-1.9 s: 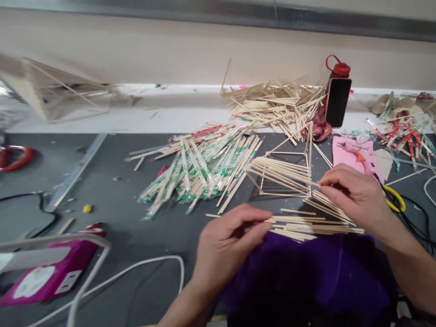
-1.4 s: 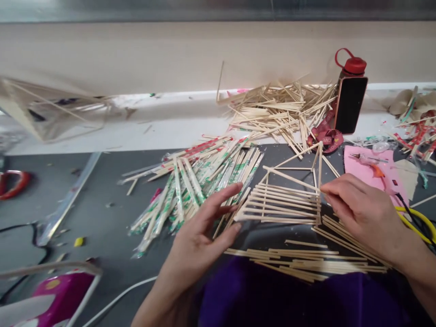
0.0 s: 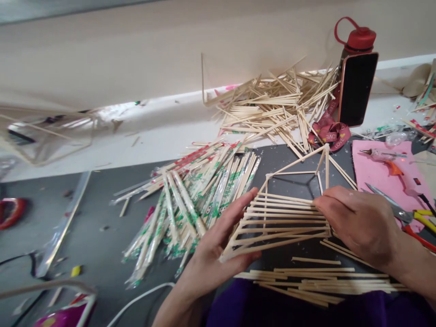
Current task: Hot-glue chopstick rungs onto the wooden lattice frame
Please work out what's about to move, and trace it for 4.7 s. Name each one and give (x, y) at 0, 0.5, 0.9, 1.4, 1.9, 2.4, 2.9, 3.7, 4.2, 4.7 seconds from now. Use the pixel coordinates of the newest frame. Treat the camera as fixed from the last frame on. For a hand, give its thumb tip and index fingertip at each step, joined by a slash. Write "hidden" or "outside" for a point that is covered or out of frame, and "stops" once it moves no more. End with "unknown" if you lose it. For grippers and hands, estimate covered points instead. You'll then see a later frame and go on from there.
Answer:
left hand: (256, 246)/(251, 195) (259, 242)/(253, 194) (260, 238)/(255, 192) (259, 239)/(256, 193) (258, 236)/(256, 193) (258, 235)/(255, 193) (261, 240)/(254, 196) (265, 238)/(267, 216) (263, 238)/(265, 218) (267, 234)/(271, 228)
right hand: (326, 205)/(318, 211) (331, 209)/(317, 206) (327, 204)/(324, 210) (331, 202)/(324, 207) (333, 200)/(328, 208) (339, 200)/(337, 207) (339, 189)/(340, 196) (339, 214)/(321, 204) (341, 219)/(342, 228) (414, 148)/(411, 159)

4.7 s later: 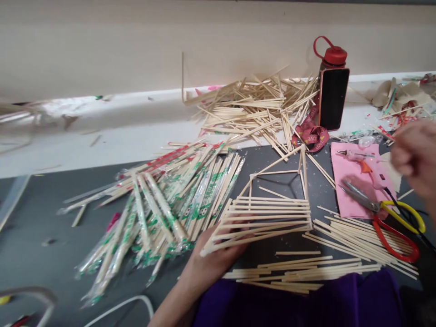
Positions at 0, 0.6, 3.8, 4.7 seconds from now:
wooden chopstick lattice frame: (266, 211) (264, 208) (267, 215) (237, 203)
short bare wooden chopstick: (275, 193) (275, 193) (275, 193) (284, 181)
left hand: (249, 232)/(254, 228) (245, 233)/(253, 232) (242, 237)/(251, 238) (221, 230)/(227, 231)
right hand: (372, 148)/(371, 157) (326, 149)/(325, 156) (205, 189)/(218, 206) (298, 187)/(299, 186)

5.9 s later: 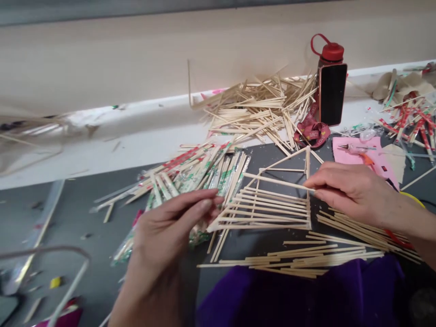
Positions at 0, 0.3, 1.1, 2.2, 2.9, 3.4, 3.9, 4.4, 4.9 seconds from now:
short bare wooden chopstick: (278, 182) (274, 184) (271, 191) (275, 188) (278, 189) (277, 190) (278, 190) (279, 192) (280, 193)
left hand: (212, 200)/(212, 191) (235, 179)/(237, 171) (247, 184)/(248, 183) (254, 183)/(248, 187) (254, 183)/(248, 187) (256, 183)/(248, 187) (258, 183)/(250, 187) stops
right hand: (317, 191)/(305, 194) (308, 192)/(304, 200) (307, 198)/(300, 206) (311, 196)/(303, 198) (310, 202)/(304, 201) (308, 200)/(305, 203) (307, 200)/(308, 206) (307, 201)/(302, 198) (309, 209)/(299, 189)

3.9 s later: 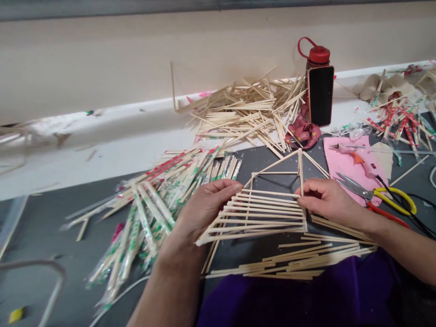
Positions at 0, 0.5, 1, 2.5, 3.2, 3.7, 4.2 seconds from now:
wooden chopstick lattice frame: (261, 208) (262, 208) (262, 208) (262, 209) (265, 207) (272, 213) (272, 213)
short bare wooden chopstick: (270, 193) (271, 196) (272, 196) (271, 195) (272, 192) (234, 170) outside
left hand: (249, 188)/(242, 192) (250, 188)/(243, 193) (250, 189)/(243, 192) (246, 188)/(242, 191) (249, 189)/(243, 189) (202, 172)/(198, 182) outside
right hand: (301, 201)/(301, 207) (300, 203)/(295, 200) (303, 211)/(292, 191) (300, 204)/(296, 202) (299, 198)/(297, 199) (312, 196)/(308, 189) (323, 308)/(314, 304)

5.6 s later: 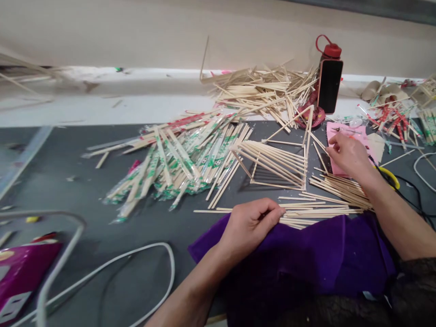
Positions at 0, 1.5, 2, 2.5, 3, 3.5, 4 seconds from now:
short bare wooden chopstick: (320, 144) (317, 157) stops
bare wooden chopstick: hidden hidden hidden hidden hidden (261, 212) (285, 233)
left hand: (281, 208)/(279, 221) (303, 256)/(304, 242) (302, 259)/(298, 243) (303, 261)/(297, 249) (302, 260)/(297, 249) (253, 207)/(259, 201) (290, 208)/(285, 221)
right hand: (329, 148)/(328, 145) (295, 215)/(296, 221) (293, 216)/(296, 223) (276, 214)/(277, 220) (279, 208)/(281, 212) (299, 222)/(296, 231) (275, 196)/(270, 199)

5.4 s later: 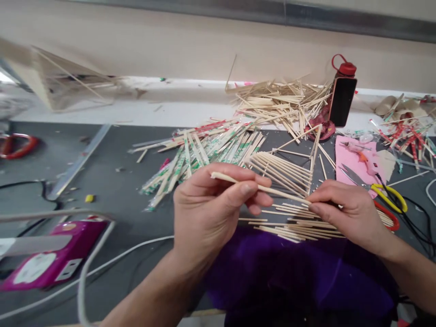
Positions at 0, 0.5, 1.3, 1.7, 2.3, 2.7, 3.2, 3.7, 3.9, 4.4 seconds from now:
bare wooden chopstick: (262, 188) (295, 148) (290, 159) (288, 159) stops
left hand: (263, 181)/(251, 181) (259, 133)/(261, 124) (262, 148)/(262, 150) (269, 148)/(266, 151) (269, 149)/(266, 153) stops
right hand: (310, 205)/(304, 211) (327, 167)/(324, 170) (315, 169)/(312, 174) (312, 171)/(309, 173) (311, 171)/(306, 169) (312, 169)/(307, 168) (311, 169)/(305, 168) (310, 168)/(304, 170) (313, 167)/(308, 173) (312, 170)/(309, 174)

